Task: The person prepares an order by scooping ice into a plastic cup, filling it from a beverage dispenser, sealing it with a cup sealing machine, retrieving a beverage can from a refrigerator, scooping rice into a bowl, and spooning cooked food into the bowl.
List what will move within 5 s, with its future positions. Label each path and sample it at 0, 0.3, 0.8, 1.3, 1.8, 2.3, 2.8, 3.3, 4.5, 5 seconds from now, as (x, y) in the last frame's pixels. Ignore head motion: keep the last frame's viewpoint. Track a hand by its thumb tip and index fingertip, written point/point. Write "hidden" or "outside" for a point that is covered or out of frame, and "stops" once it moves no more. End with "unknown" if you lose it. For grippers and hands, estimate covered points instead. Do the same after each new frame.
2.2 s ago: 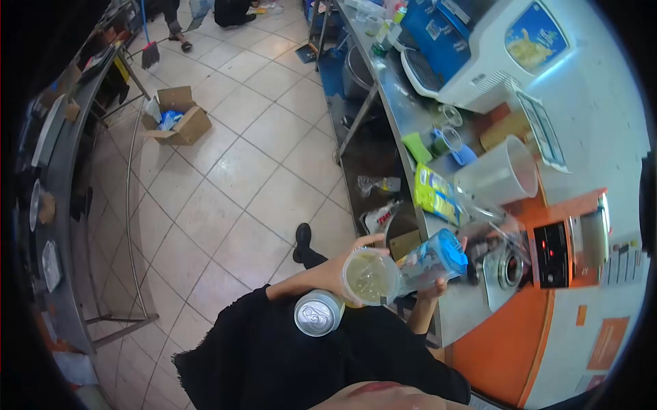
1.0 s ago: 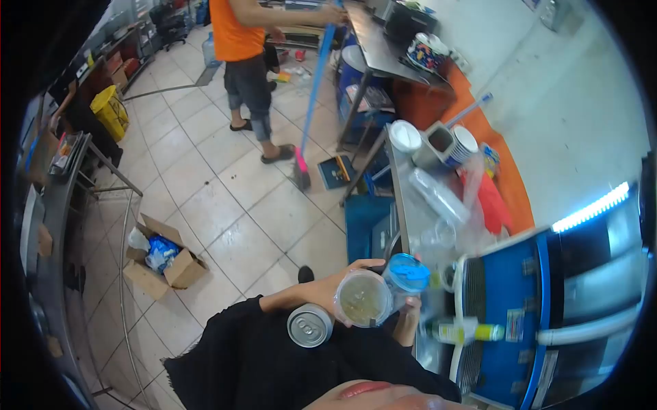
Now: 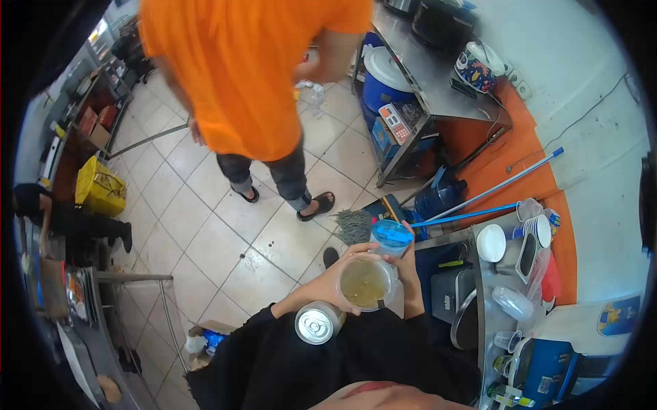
clear tumbler with blue lid: (390, 239) (414, 195) (437, 86) (431, 58) stops
plastic cup of yellow drink: (366, 284) (378, 199) (390, 87) (391, 35) (397, 31) (406, 32) stops
silver beverage can: (318, 323) (331, 237) (355, 107) (363, 43) (383, 16) (413, 36) (416, 47) stops
white paper bowl: hidden hidden hidden hidden hidden hidden (541, 233) (541, 233) (564, 141) (432, 79)
left hand: (360, 318)/(379, 258) (373, 220)/(390, 176) (385, 90)/(398, 75) (385, 32)/(397, 27) (397, 27)/(399, 26) (409, 33)/(405, 26) (401, 35)/(394, 27) (428, 125)/(444, 130) (551, 145)/(552, 147) (409, 73)/(411, 72)
right hand: (382, 260)/(402, 223) (403, 197)/(431, 185) (429, 81)/(451, 83) (426, 55)/(446, 58) (387, 11)/(385, 5) (407, 28)/(418, 27) (409, 41)/(420, 40) (417, 120)/(423, 132) (490, 198)/(492, 211) (442, 93)/(449, 100)

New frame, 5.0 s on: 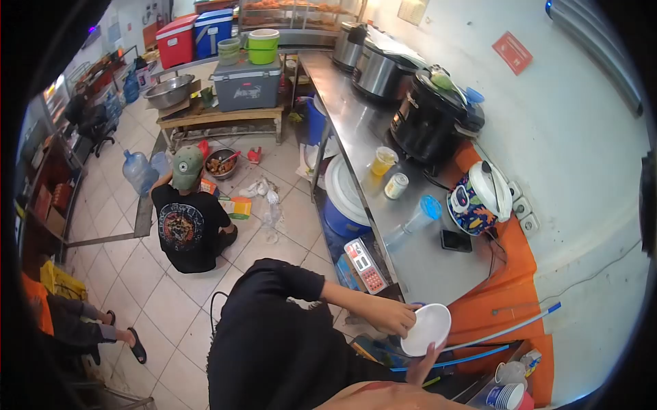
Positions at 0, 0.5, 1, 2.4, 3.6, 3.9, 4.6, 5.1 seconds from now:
white paper bowl: (425, 330) (389, 243) (363, 124) (327, 78) (336, 73) stops
stack of white paper sheets: (394, 46) (394, 46) (394, 46) (378, 56) (359, 103) stops
large steel rice cooker lid with plastic film: hidden hidden (394, 57) (394, 57) (393, 60) (403, 44) (433, 40) (396, 60)
left hand: (393, 339)/(396, 334) (379, 225)/(388, 214) (350, 118)/(357, 124) (320, 75)/(318, 81) (329, 73)/(328, 75) stops
right hand: (434, 345)/(441, 335) (416, 242)/(417, 236) (441, 96)/(448, 90) (378, 73)/(377, 71) (388, 34)/(385, 33) (404, 17)/(402, 12) (440, 13)/(445, 5) (395, 38)/(392, 34)

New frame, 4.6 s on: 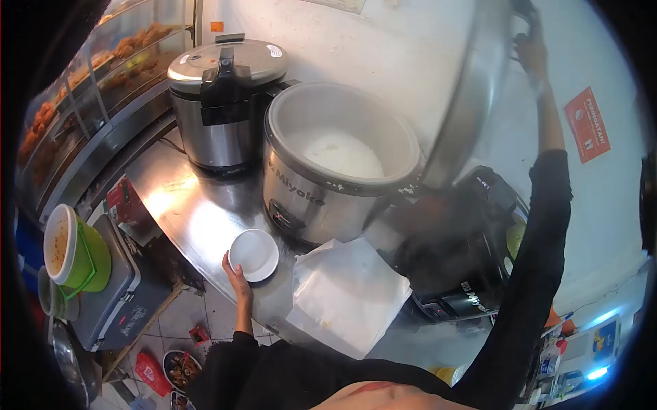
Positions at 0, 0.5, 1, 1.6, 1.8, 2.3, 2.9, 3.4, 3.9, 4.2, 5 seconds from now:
white paper bowl: (254, 256) (248, 255) (238, 261) (246, 255) (253, 256) (186, 209) (201, 205) stops
large steel rice cooker lid with plastic film: (474, 92) (346, 124) (346, 107) (346, 124) (349, 129) stops
steel rice cooker lid with black handle: (228, 65) (228, 65) (228, 65) (228, 65) (228, 65) (228, 65) (216, 65) (222, 31) (220, 23) (234, 22) (235, 1)
left hand: (238, 264)/(228, 252) (240, 265)/(225, 252) (236, 265)/(221, 254) (240, 263)/(225, 254) (247, 265)/(234, 252) (171, 210)/(181, 206) (190, 196)/(197, 198) (159, 134)/(158, 123) (177, 29)/(185, 16) (179, 18)/(187, 6) outside
right hand: (518, 32)/(531, 13) (322, 64)/(307, 53) (341, 100)/(342, 90) (331, 102)/(335, 100) (287, 61)/(301, 60) (207, 45)/(216, 39) (211, 46)/(227, 35) outside outside outside (277, 27)/(301, 5)

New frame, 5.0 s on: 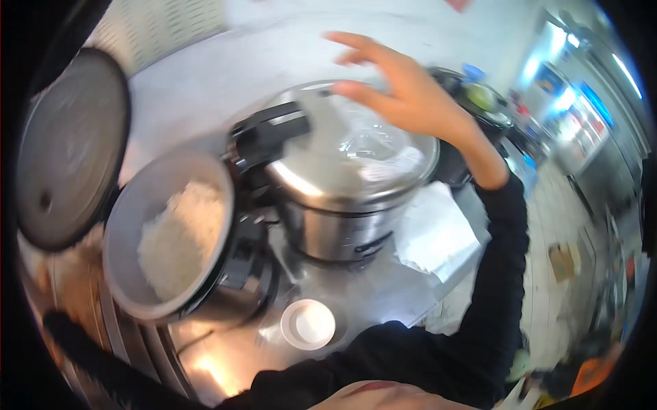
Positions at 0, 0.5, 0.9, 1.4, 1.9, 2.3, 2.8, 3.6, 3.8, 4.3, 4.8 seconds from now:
steel rice cooker lid with black handle: (72, 149) (66, 174) (66, 161) (53, 174) (36, 193) (36, 217) (44, 218) (67, 245) stops
steel rice cooker with cooked rice: (190, 241) (190, 241) (186, 250) (183, 241) (191, 240) (185, 247) (198, 257) stops
blue plastic rice scoop: (472, 74) (472, 74) (472, 74) (472, 74) (472, 74) (472, 74) (472, 74) (466, 67) (459, 18) (140, 227) (155, 253)
right hand: (340, 93)/(330, 42) (197, 363)/(175, 358) (152, 330)/(140, 320) (174, 315)/(156, 320) (214, 348)/(192, 342) (202, 348)/(181, 344) (458, 209)/(453, 196) (452, 62)/(452, 62) (462, 40)/(467, 34) (157, 208)/(155, 196) (160, 246)/(150, 237)

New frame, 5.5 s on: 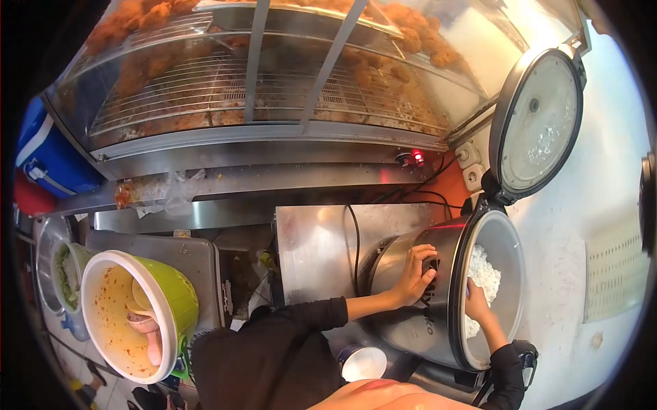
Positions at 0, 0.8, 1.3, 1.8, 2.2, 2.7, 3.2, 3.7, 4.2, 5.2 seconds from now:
steel rice cooker with cooked rice: (452, 292) (462, 290) (466, 304) (460, 316) (468, 298) (449, 314) stops
blue plastic rice scoop: (468, 290) (482, 279) (460, 306) (476, 339) (494, 309) (524, 352) (403, 397) (380, 386) (378, 382) (381, 380)
left hand: (433, 271)/(433, 252) (431, 270)/(429, 249) (473, 292)/(475, 271) (484, 300)/(489, 281) (443, 273)/(444, 252) (373, 314)/(372, 302) (346, 343)/(347, 344) (348, 353)/(349, 351) (351, 360)/(352, 356) (352, 357)/(352, 357)
right hand: (459, 289)/(463, 280) (464, 283)/(466, 280) (459, 299)/(459, 297) (463, 318)/(460, 317) (465, 317)/(461, 322) (513, 368)/(502, 369) (393, 407)/(406, 398) (382, 397)/(393, 387) stops

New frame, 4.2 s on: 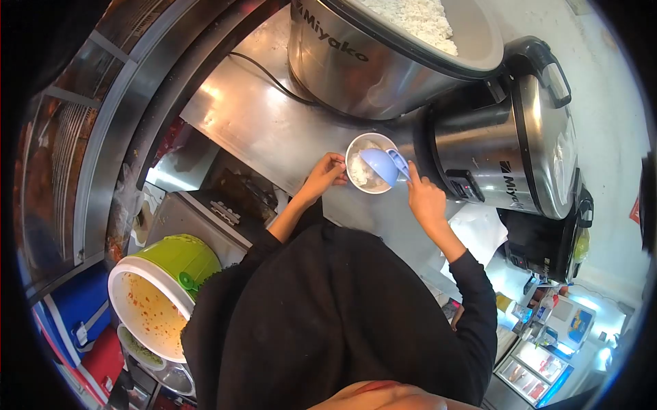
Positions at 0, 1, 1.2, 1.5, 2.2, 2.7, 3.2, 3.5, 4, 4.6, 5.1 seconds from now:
white paper bowl: (373, 163) (377, 163) (377, 164) (379, 163) (382, 168) (388, 175) (364, 161) (359, 160) (361, 161) stops
blue plastic rice scoop: (382, 165) (380, 164) (398, 156) (478, 13) outside outside (469, 125) (371, 163) (367, 166) (373, 159) (365, 164)
left hand: (343, 164)/(344, 161) (344, 161)/(346, 161) (344, 158)/(346, 158) (350, 160)/(349, 157) (358, 168)/(353, 166) (372, 175)/(359, 158) (336, 161)/(336, 153) (325, 158)/(335, 146) unknown
right hand: (410, 183)/(412, 162) (411, 182)/(414, 161) (432, 177)/(434, 153) (524, 47)/(518, 23) outside outside (488, 172)/(481, 166) (406, 179)/(407, 156) (397, 180)/(393, 158) (403, 175)/(401, 151) (386, 191)/(393, 171)

